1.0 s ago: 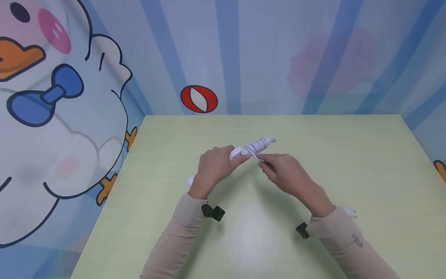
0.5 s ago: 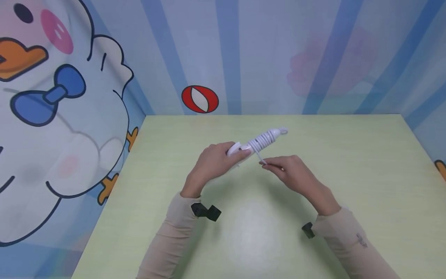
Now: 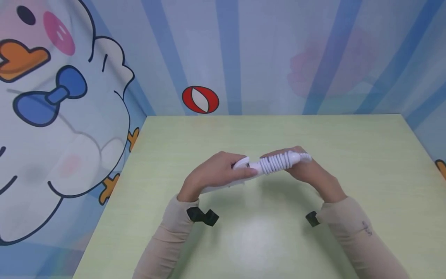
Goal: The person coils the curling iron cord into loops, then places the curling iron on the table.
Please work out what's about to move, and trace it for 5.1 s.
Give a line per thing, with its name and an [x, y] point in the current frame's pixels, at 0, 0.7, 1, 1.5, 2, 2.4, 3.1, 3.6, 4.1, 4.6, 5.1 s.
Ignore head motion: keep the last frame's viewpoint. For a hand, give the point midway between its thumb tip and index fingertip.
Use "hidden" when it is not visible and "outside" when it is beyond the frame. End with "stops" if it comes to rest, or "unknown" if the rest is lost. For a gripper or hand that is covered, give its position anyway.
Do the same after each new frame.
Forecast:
white curling iron with cord: [252, 168] [254, 184] [249, 180] [244, 160] [239, 151] [244, 157] [256, 193] [249, 183] [243, 164] [244, 163] [251, 174]
left hand: [249, 171] [253, 186] [254, 180] [245, 162] [241, 148] [247, 157] [253, 193] [250, 182] [243, 165] [245, 160] [251, 173]
right hand: [265, 160] [264, 154] [263, 154] [260, 157] [259, 164] [261, 158] [264, 155] [264, 157] [259, 165] [259, 176] [261, 172]

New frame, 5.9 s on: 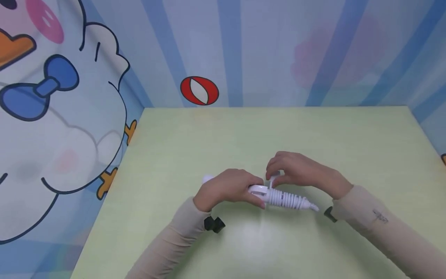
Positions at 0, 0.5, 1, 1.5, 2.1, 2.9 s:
left hand: [257, 196] [260, 191] [262, 191] stops

